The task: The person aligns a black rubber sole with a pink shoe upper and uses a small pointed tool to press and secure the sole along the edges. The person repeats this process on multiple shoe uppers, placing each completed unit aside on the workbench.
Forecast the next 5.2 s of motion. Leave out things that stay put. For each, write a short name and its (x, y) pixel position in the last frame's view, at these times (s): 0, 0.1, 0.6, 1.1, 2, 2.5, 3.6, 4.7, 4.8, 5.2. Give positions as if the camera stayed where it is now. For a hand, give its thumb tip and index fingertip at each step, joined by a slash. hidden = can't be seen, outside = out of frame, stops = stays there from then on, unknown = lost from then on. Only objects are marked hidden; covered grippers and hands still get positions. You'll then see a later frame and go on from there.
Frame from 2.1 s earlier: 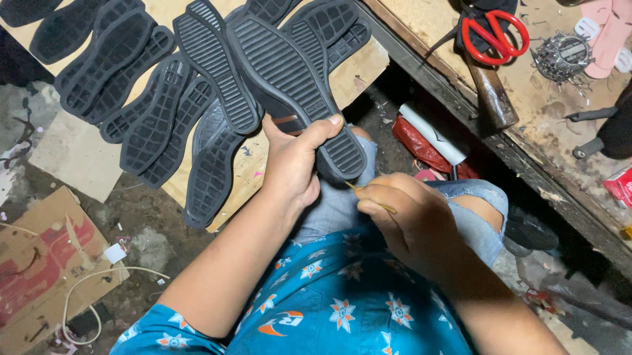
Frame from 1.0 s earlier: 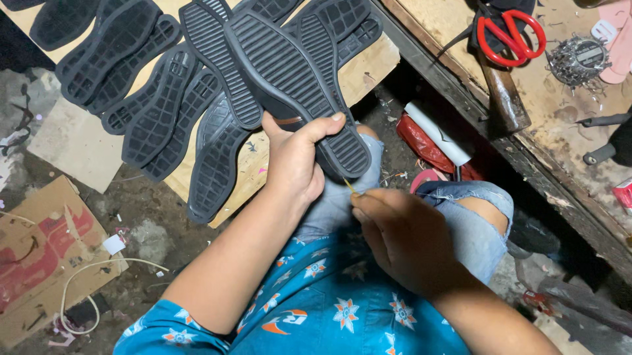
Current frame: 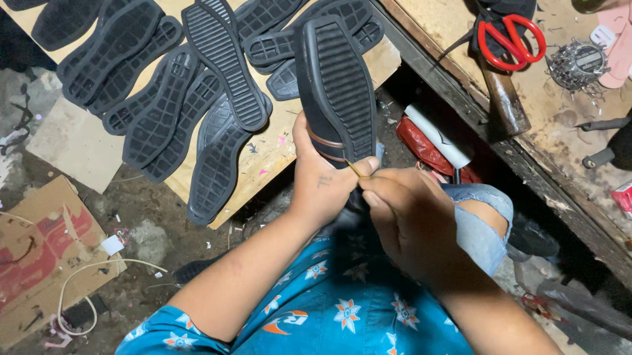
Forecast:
black shoe with ribbed sole and brown stripe: (339, 110) (332, 110) (320, 109) (316, 105) (310, 105) (349, 117) (350, 137) (325, 176) (326, 177) (333, 177)
thin yellow pointed tool: (359, 175) (383, 186) (369, 194) (363, 194) (379, 193) (371, 163) (388, 174) (363, 195) (363, 196) (368, 196)
left hand: (372, 156)/(321, 106) (367, 149)/(330, 112) (354, 127)/(325, 112) (352, 128)/(310, 109) (347, 127)/(308, 109) (381, 163)/(331, 115) (364, 196)/(340, 128) (340, 184)/(338, 134) (344, 183)/(339, 138) (349, 174)/(346, 139)
right hand: (372, 198)/(370, 185) (407, 199)/(401, 189) (387, 209)/(384, 201) (371, 212)/(373, 203) (396, 203)/(392, 196) (386, 194)/(385, 172) (364, 181)/(364, 150) (335, 215)/(345, 179) stops

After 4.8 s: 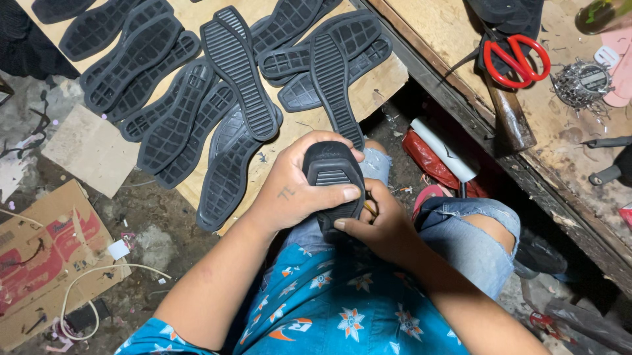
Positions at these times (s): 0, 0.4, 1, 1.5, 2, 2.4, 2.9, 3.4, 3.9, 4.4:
black shoe with ribbed sole and brown stripe: (334, 187) (341, 187) (354, 188) (362, 190) (362, 192) (351, 192) (318, 194) (304, 195) (291, 198) (285, 197)
thin yellow pointed tool: (369, 207) (374, 207) (438, 210) (392, 191) (375, 190) (386, 186) (341, 184) (331, 194) (324, 196) (320, 199)
left hand: (351, 193)/(348, 149) (357, 184)/(354, 150) (374, 192)/(374, 160) (381, 203)/(380, 167) (377, 202)/(379, 167) (369, 200)/(366, 166) (327, 190)/(320, 160) (301, 187)/(292, 156) (280, 186)/(272, 160) (269, 184)/(263, 158)
right hand: (341, 225)/(351, 189) (344, 224)/(354, 187) (459, 203)/(435, 182) (398, 241)/(401, 209) (397, 217)/(396, 203) (403, 210)/(401, 196) (358, 221)/(354, 198) (342, 229)/(338, 207) (338, 229)/(332, 209) (329, 232)/(326, 212)

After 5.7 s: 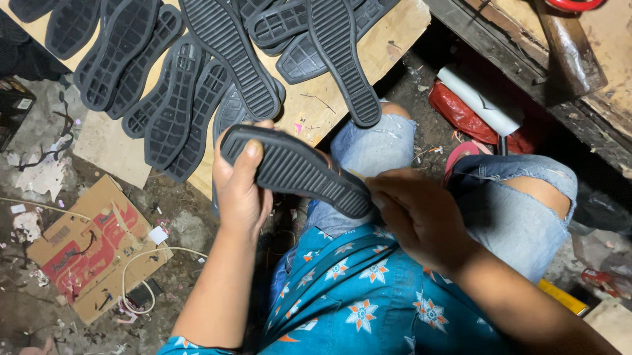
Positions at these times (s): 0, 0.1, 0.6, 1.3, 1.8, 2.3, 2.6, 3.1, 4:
black shoe with ribbed sole and brown stripe: (296, 170) (303, 160) (330, 135) (330, 136) (325, 133) (327, 138) (340, 142) (366, 146) (377, 146)
thin yellow pointed tool: (361, 177) (361, 179) (346, 171) (349, 169) (317, 158) (354, 161) (381, 164) (434, 168) (381, 147)
left hand: (255, 143)/(250, 124) (267, 129)/(260, 114) (313, 85)/(300, 93) (316, 86)/(307, 85) (314, 95)/(310, 102) (320, 97)/(318, 100) (349, 114)/(334, 95) (383, 128)/(361, 92) (394, 137)/(377, 90)
right hand: (378, 201)/(371, 184) (381, 201)/(375, 185) (364, 190)/(353, 173) (366, 186)/(358, 172) (333, 183)/(324, 163) (350, 184)/(349, 178) (358, 175)/(351, 144) (422, 179)/(417, 153) (392, 162)/(394, 152)

